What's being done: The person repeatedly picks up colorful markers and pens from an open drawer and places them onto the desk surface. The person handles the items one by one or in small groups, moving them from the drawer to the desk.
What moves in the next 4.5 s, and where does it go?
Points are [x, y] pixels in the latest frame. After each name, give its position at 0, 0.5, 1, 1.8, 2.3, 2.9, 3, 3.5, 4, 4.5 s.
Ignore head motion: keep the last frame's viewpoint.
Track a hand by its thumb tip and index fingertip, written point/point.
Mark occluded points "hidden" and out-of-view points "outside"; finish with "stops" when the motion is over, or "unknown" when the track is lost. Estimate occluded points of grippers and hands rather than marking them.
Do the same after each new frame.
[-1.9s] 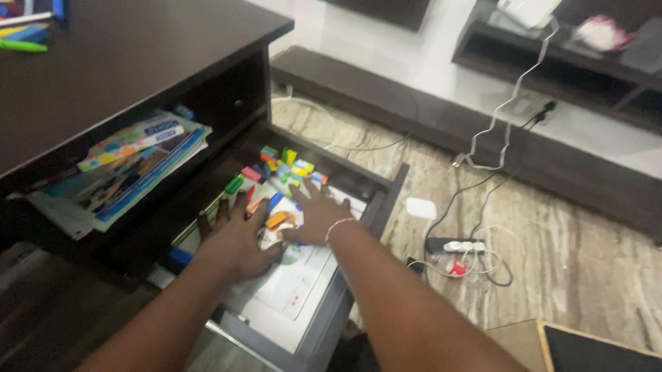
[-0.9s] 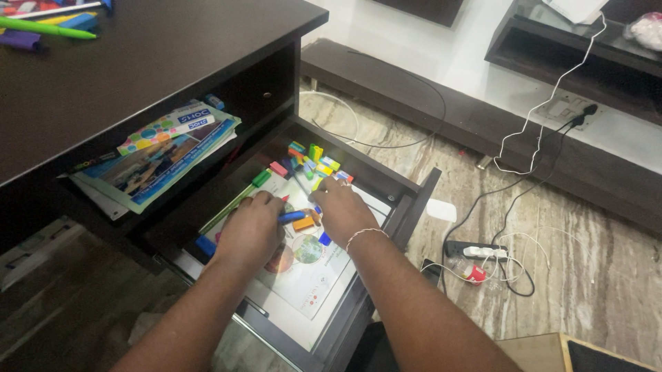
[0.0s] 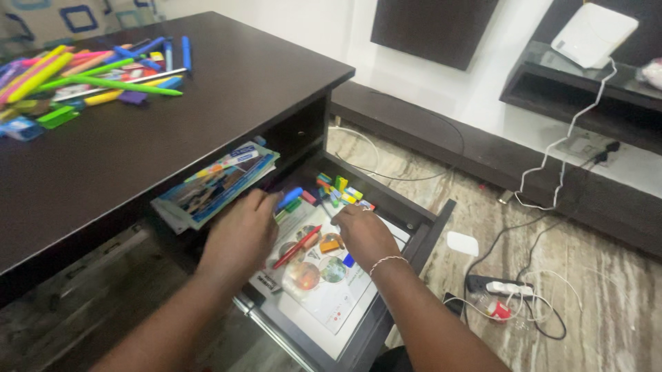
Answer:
blue marker pen: [287, 199] [250, 154] [39, 140] outside outside outside outside hidden hidden hidden
white and orange eraser: hidden hidden hidden [208, 177] [153, 139] hidden hidden hidden hidden hidden
left hand: [274, 220]/[276, 199] [228, 179]/[239, 156] [29, 159]/[52, 134] [109, 153]/[71, 124] [112, 152]/[76, 124] [122, 104]/[113, 84] [127, 102]/[118, 79] [124, 89]/[123, 74] [127, 84]/[122, 58] [115, 84]/[114, 56]
right hand: [344, 226]/[335, 224] [331, 240]/[321, 238] [303, 268]/[292, 267] [222, 196]/[211, 182] [138, 140]/[140, 118] [134, 89]/[128, 79] [139, 87]/[130, 78] [141, 79]/[150, 72] [143, 69]/[161, 55] [144, 82]/[141, 56]

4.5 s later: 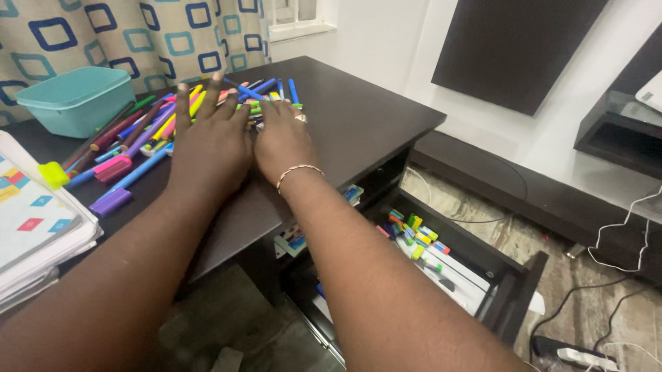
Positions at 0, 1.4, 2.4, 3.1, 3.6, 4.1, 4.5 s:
red marker pen: [365, 286] [365, 286] [386, 278] [378, 257] [385, 273] [389, 267] [395, 241]
left hand: [246, 128]/[246, 104] [389, 261]/[370, 216] [370, 290]/[369, 284] [366, 276]/[362, 266] [378, 277]/[364, 279] [395, 277]/[378, 269] [380, 269]/[364, 265]
right hand: [264, 126]/[263, 103] [400, 259]/[398, 222] [413, 273]/[410, 257] [405, 266]/[404, 247] [404, 252]/[407, 252] [396, 274]/[395, 261] [407, 259]/[408, 251]

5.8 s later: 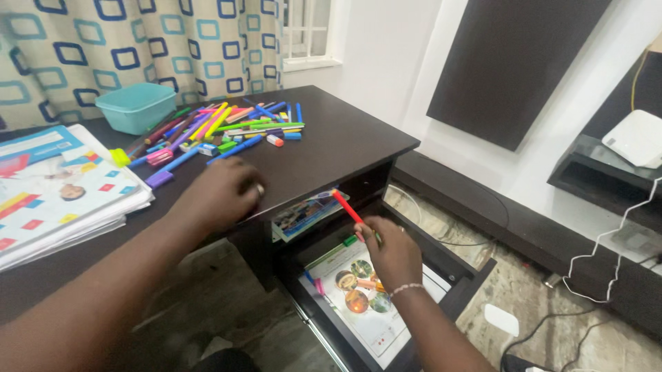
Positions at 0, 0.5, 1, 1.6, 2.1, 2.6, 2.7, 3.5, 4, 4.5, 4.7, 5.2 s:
red marker pen: [350, 210] [268, 170] [268, 143] stops
white and green eraser: [376, 238] hidden hidden hidden hidden [294, 138] stops
left hand: [261, 189]/[263, 182] [256, 188]/[256, 153] [248, 152]/[242, 147] [255, 147]/[261, 143] [257, 149]/[261, 146] [270, 150]/[276, 144] [273, 148]/[278, 137] [283, 158]/[282, 125] [301, 189]/[304, 139] [327, 202]/[328, 164] [348, 260]/[367, 212] [338, 304]/[329, 267]
right hand: [356, 226]/[363, 225] [292, 173]/[299, 169] [279, 148]/[299, 131] [287, 143]/[298, 136] [296, 142]/[292, 137] [290, 135]/[300, 122] [289, 132]/[302, 116] [293, 136]/[306, 113] [300, 165]/[304, 137] [314, 190]/[315, 153] [351, 225]/[348, 196] [371, 292]/[380, 264]

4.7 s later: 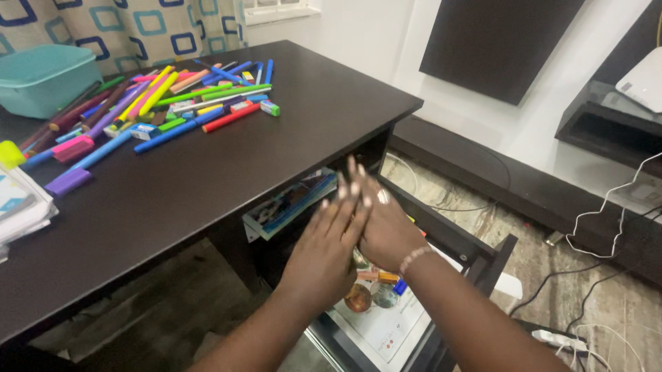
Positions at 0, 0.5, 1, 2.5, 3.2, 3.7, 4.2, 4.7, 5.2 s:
blue marker cap: hidden hidden hidden [338, 258] [277, 133] hidden hidden hidden hidden
orange marker cap: [388, 277] [388, 277] hidden hidden hidden hidden [323, 182] hidden hidden
left hand: [349, 255]/[368, 196] [340, 301]/[326, 258] [322, 292]/[318, 256] [340, 266]/[337, 254] [273, 142]/[279, 121] [244, 147]/[236, 130] [246, 146]/[237, 130] [261, 144]/[249, 129] [263, 144]/[253, 110]
right hand: [349, 211]/[342, 175] [376, 282]/[383, 248] [388, 277]/[371, 263] [384, 270]/[372, 260] [380, 270]/[369, 266] [374, 266]/[367, 259] [323, 198]/[328, 169] [269, 138]/[259, 122] [265, 139]/[262, 107]

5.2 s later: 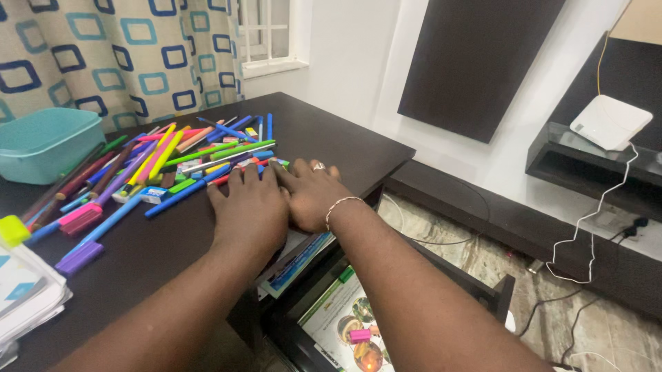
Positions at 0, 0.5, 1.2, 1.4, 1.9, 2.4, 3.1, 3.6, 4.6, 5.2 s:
peach marker cap: [377, 328] [377, 328] [377, 328] [377, 328] [377, 328] [377, 328] [377, 328] [366, 325] hidden [354, 307]
left hand: [276, 199]/[265, 166] [274, 189]/[269, 155] [292, 179]/[291, 141] [304, 179]/[310, 145] [314, 191]/[319, 145] [337, 196]/[338, 170] [372, 306]/[352, 267] [370, 322]/[351, 289] [350, 304]/[335, 308] [354, 309]/[347, 308]
right hand: [278, 193]/[273, 162] [277, 191]/[278, 155] [301, 147]/[327, 127] [318, 147]/[335, 123] [319, 137]/[325, 117] [335, 145]/[311, 140] [380, 289]/[370, 246] [378, 313]/[377, 285] [390, 306]/[397, 268] [384, 297]/[379, 279]

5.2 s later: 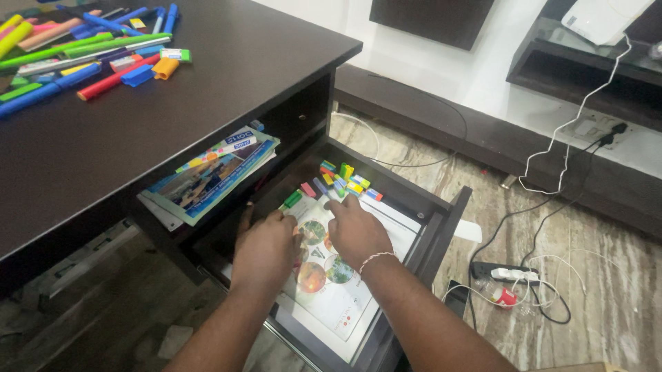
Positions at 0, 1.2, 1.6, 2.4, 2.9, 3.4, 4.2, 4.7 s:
grey pen with blue end: hidden [368, 211] [273, 142] [181, 130] [186, 107] [186, 101] [188, 79] [176, 83]
left hand: [298, 238]/[292, 237] [186, 135]/[210, 107] [128, 125]/[118, 116] [160, 134]/[113, 89] [146, 112]/[123, 81] [138, 117]/[111, 65] [137, 76]/[121, 73] [138, 109]/[129, 73]
right hand: [333, 223]/[329, 205] [349, 204]/[352, 175] [249, 121]/[246, 102] [162, 138]/[175, 111] [178, 110]/[184, 85] [192, 96]/[185, 74] [198, 99]/[182, 60] [201, 88]/[195, 55]

